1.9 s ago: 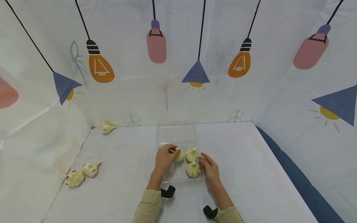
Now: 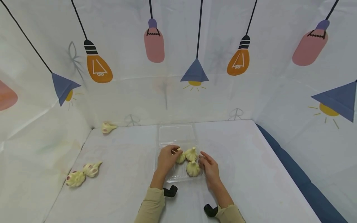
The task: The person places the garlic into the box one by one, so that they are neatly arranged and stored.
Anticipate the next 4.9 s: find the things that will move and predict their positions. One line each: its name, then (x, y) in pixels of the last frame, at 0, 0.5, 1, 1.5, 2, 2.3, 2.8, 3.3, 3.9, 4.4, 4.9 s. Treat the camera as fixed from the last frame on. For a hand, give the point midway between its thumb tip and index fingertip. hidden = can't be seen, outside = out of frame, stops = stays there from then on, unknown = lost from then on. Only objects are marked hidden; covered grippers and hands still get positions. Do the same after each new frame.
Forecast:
white garlic bulb with purple streaks: (91, 170) (91, 170) (91, 170) (91, 170) (91, 170) (91, 170) (91, 170) (91, 170) (94, 167) (102, 164) (110, 161)
left hand: (181, 151) (179, 149) (174, 152) (157, 153) (133, 154) (119, 154) (98, 158) (91, 165) (94, 164) (100, 160) (108, 157)

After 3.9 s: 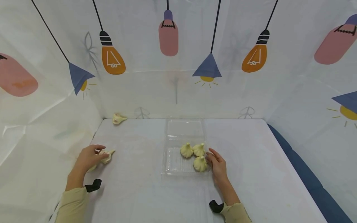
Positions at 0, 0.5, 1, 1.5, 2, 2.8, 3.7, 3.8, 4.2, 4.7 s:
white garlic bulb with purple streaks: (105, 157) (113, 154) (120, 152) (123, 152) (126, 152) (137, 155) (153, 155) (155, 155) (162, 155) (172, 156)
left hand: (105, 154) (111, 151) (118, 148) (118, 153) (122, 147) (134, 149) (148, 152) (150, 151) (158, 152) (169, 153)

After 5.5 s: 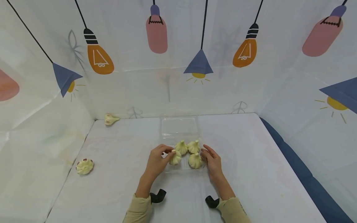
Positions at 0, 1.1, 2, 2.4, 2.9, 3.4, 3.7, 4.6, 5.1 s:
white garlic bulb with purple streaks: (175, 157) (180, 161) (182, 162) (184, 163) (184, 163) (183, 163) stops
left hand: (175, 153) (181, 156) (182, 157) (184, 158) (184, 159) (184, 160) (184, 161) (178, 162) (169, 160)

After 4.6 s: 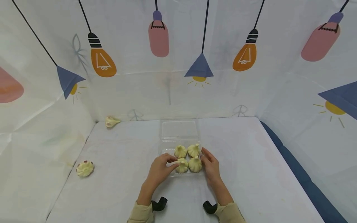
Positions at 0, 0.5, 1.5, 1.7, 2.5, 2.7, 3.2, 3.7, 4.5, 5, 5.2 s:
white garlic bulb with purple spots: (85, 168) (85, 168) (85, 168) (85, 168) (85, 168) (85, 168) (87, 167) (91, 165) (105, 164) (118, 161) (123, 158)
left hand: (179, 165) (169, 162) (131, 155) (121, 154) (79, 158) (76, 159) (76, 161) (87, 162) (101, 159) (114, 157) (118, 155)

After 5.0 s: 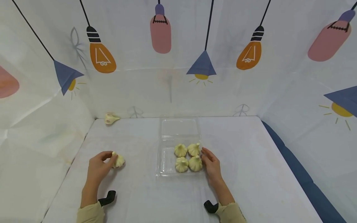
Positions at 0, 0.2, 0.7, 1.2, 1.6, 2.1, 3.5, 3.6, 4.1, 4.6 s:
white garlic bulb with purple spots: (118, 160) (122, 158) (132, 152) (141, 148) (148, 147) (159, 148) (166, 149) stops
left hand: (113, 155) (118, 154) (129, 148) (138, 146) (145, 145) (156, 145) (164, 146) stops

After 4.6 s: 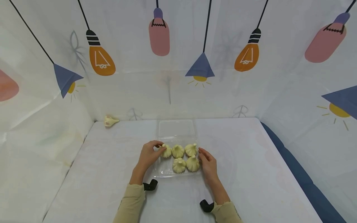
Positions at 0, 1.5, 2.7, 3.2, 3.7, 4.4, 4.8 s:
left hand: (164, 147) (165, 148) (160, 147) (149, 149) (131, 143) (114, 126) (110, 120)

